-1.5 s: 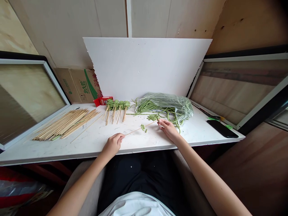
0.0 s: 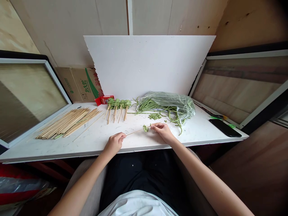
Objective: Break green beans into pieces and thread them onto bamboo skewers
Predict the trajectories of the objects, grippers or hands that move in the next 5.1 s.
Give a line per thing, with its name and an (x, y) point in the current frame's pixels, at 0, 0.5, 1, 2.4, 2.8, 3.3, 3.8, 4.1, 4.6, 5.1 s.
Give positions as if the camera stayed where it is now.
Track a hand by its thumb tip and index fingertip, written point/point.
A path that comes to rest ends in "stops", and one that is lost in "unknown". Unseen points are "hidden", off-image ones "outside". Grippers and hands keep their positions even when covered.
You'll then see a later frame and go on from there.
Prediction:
short green bean piece: (150, 126) (147, 125) (145, 123) (147, 125) stops
right hand: (152, 126)/(152, 128) (149, 126)/(148, 127) (151, 129)/(148, 129) (162, 119)/(161, 122) stops

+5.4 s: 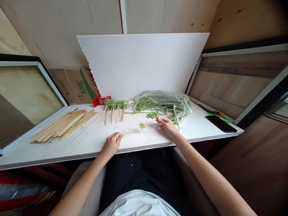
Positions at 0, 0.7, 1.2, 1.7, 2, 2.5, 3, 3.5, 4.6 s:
bamboo skewer with bean pieces: (139, 127) (139, 127) (139, 127) (138, 127) (138, 127) (138, 127) (138, 127) (139, 128) (116, 128)
short green bean piece: (158, 119) (158, 119) (157, 120) (157, 120) (157, 120) (156, 120) (147, 123) (145, 125) (123, 125)
left hand: (121, 136)/(123, 138) (121, 136)/(123, 138) (120, 136)/(123, 138) (121, 136)/(122, 138) (121, 136)/(123, 138) (119, 137)/(123, 137) (119, 136)/(122, 138) (120, 137)/(123, 139) (98, 134)/(100, 135)
right hand: (158, 118)/(158, 121) (158, 119)/(157, 120) (157, 120)/(156, 120) (158, 118)/(157, 120) (158, 118)/(156, 119) (157, 118)/(155, 120) (149, 122)/(149, 126) (145, 124)/(146, 127) (150, 123)/(150, 121)

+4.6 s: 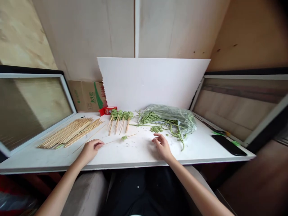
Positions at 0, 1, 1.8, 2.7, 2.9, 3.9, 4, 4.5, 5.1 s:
bamboo skewer with bean pieces: (120, 139) (121, 144) (122, 144) (121, 143) (121, 143) (121, 144) (121, 143) (115, 144) (115, 144)
short green bean piece: (126, 137) (129, 143) (129, 143) (128, 142) (128, 142) (128, 143) (128, 143) hidden hidden
long green bean: hidden hidden hidden hidden hidden (150, 91) (150, 93) (139, 123) (119, 143)
left hand: (103, 144)/(103, 145) (105, 145)/(105, 147) (105, 144)/(106, 147) (104, 143)/(106, 146) (104, 143)/(106, 146) (104, 143)/(105, 145) (104, 143)/(105, 145) (127, 136)/(130, 129) (132, 133)/(138, 131)
right hand: (154, 138)/(154, 135) (168, 125)/(164, 120) (153, 119)/(152, 117) (154, 112)/(152, 112) (153, 111)/(153, 113) (147, 91)/(149, 90) (147, 93)/(149, 92) (142, 124)/(144, 122) (136, 140)/(135, 131)

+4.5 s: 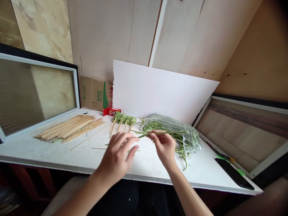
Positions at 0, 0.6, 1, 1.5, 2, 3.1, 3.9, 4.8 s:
long green bean: (149, 134) (123, 150) (117, 151) (116, 147) (113, 150) (109, 150) (112, 152) (109, 153)
left hand: (136, 146)/(140, 139) (139, 142)/(146, 142) (141, 145)/(143, 145) (142, 148)/(142, 151) (138, 149)/(141, 153) (138, 149)/(140, 140) (137, 151)/(141, 155) (137, 149)/(141, 149)
right hand: (152, 134)/(153, 133) (142, 150)/(141, 141) (146, 148)/(146, 144) (145, 148)/(143, 149) (142, 149)/(141, 152) (139, 148)/(139, 147) (141, 151)/(141, 153) (154, 148)/(153, 149)

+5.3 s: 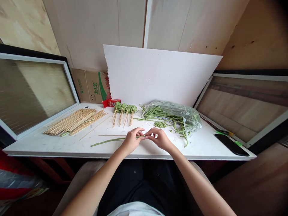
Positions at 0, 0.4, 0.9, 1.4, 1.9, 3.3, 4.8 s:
long green bean: (117, 139) (118, 139) (121, 138) (118, 138) (118, 139) (122, 139) (124, 139)
left hand: (144, 137)/(145, 130) (142, 136)/(144, 136) (141, 138)/(145, 143) (141, 134)/(144, 137) (140, 134)/(145, 134) (141, 137)/(145, 140) (143, 136)/(144, 131)
right hand: (145, 137)/(145, 136) (145, 136)/(144, 135) (145, 137)/(145, 139) (156, 129)/(155, 129) (159, 127)/(157, 132) (147, 137)/(145, 138) (146, 135)/(145, 135)

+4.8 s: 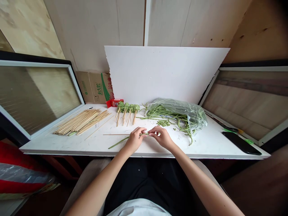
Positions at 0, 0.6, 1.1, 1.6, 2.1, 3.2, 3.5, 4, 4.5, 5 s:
long green bean: (127, 138) (128, 137) (127, 138) (128, 139) (128, 139) (132, 140) (131, 140) (135, 135) (133, 135) (128, 135)
left hand: (146, 135)/(147, 130) (146, 135)/(148, 137) (144, 134)/(147, 136) (144, 135)/(148, 136) (144, 135)/(148, 132) (143, 137)/(148, 141) (145, 135)/(148, 139) (146, 132)/(148, 135) (143, 133)/(147, 136) (143, 132)/(145, 133)
right hand: (148, 133)/(148, 134) (152, 134)/(148, 135) (149, 133)/(148, 133) (160, 129)/(159, 130) (161, 125)/(158, 128) (147, 136)/(148, 137) (149, 134)/(148, 136) (149, 133)/(148, 134) (150, 133)/(150, 134) (162, 128)/(158, 128)

